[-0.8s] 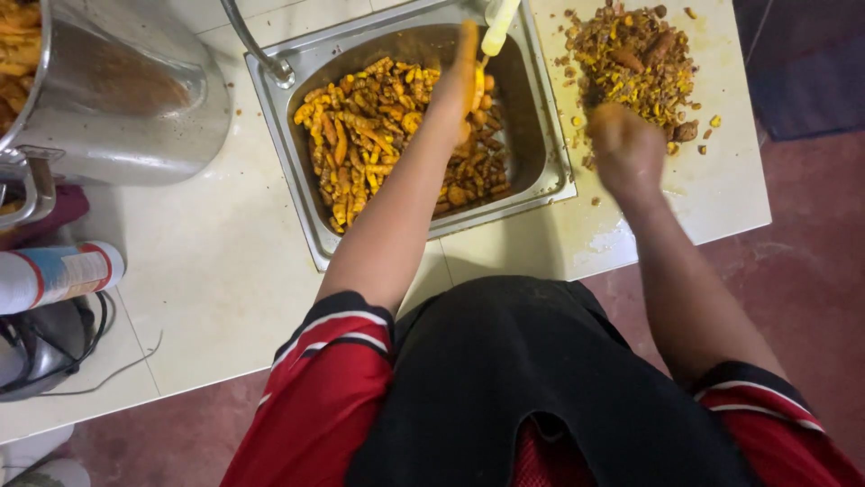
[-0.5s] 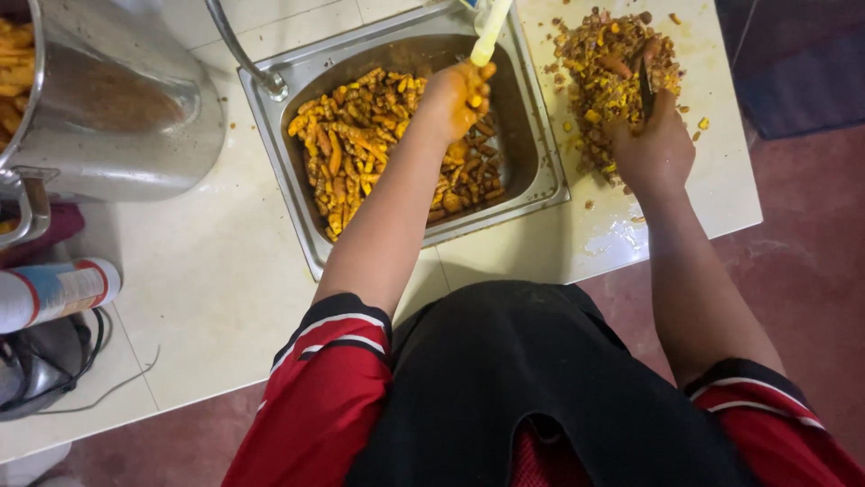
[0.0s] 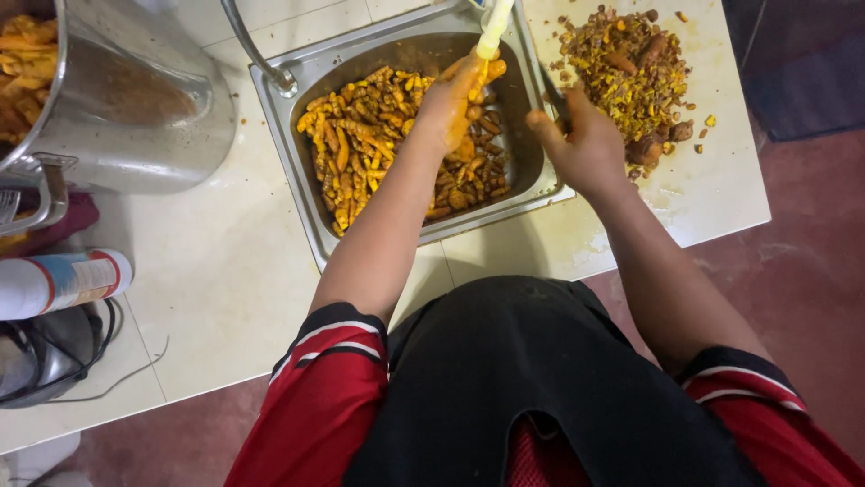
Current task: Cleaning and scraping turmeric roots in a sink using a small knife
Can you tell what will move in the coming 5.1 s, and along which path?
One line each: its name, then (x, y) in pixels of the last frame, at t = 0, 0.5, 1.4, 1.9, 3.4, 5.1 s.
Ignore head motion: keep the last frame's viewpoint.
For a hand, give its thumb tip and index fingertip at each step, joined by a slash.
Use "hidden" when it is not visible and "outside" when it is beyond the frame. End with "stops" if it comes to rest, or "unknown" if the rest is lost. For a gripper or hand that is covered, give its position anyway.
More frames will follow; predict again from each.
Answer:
small black-handled knife: (556, 100) (510, 106) (503, 126) (498, 142) (510, 116) (494, 132)
orange turmeric root: (478, 78) (495, 94) (494, 110) (495, 118) (497, 107) (488, 110)
left hand: (480, 55)/(493, 57) (488, 76)/(500, 73) (499, 67)/(513, 96) (503, 67)/(514, 100) (498, 63)/(507, 82) (499, 59)/(497, 87)
right hand: (531, 115)/(548, 112) (485, 127)/(518, 126) (490, 141)/(513, 136) (493, 144)/(508, 142) (489, 135)/(520, 124) (495, 136)/(511, 141)

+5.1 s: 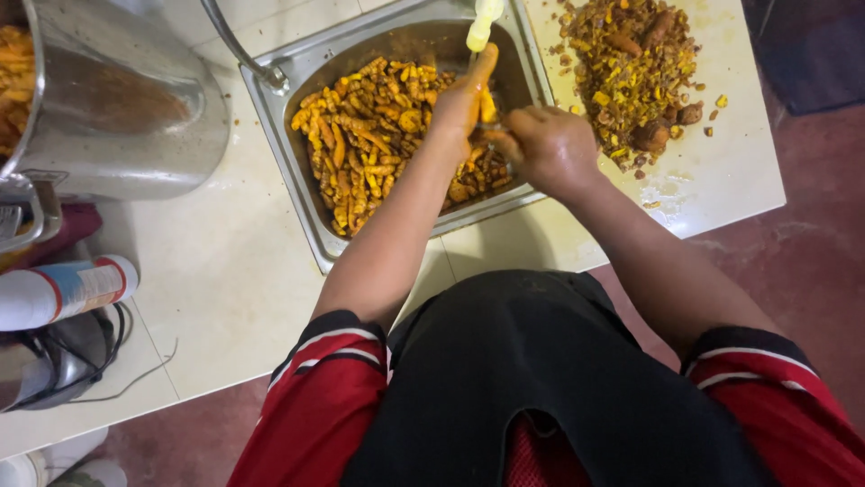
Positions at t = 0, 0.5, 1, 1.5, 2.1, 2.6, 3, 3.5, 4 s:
small black-handled knife: (492, 127) (503, 135) (513, 142) (522, 148) (569, 190) (559, 181) (534, 157) (488, 116) (576, 163)
small turmeric root piece: hidden hidden hidden hidden hidden (472, 78) (495, 93) (482, 104) (500, 110)
right hand: (492, 131)/(509, 136) (631, 65)/(643, 88) (526, 93)/(531, 96) (504, 127)/(507, 126) (562, 177)/(552, 162) (554, 166)/(544, 160) (533, 135)/(532, 94) (502, 141)/(502, 89) (565, 104)/(560, 97)

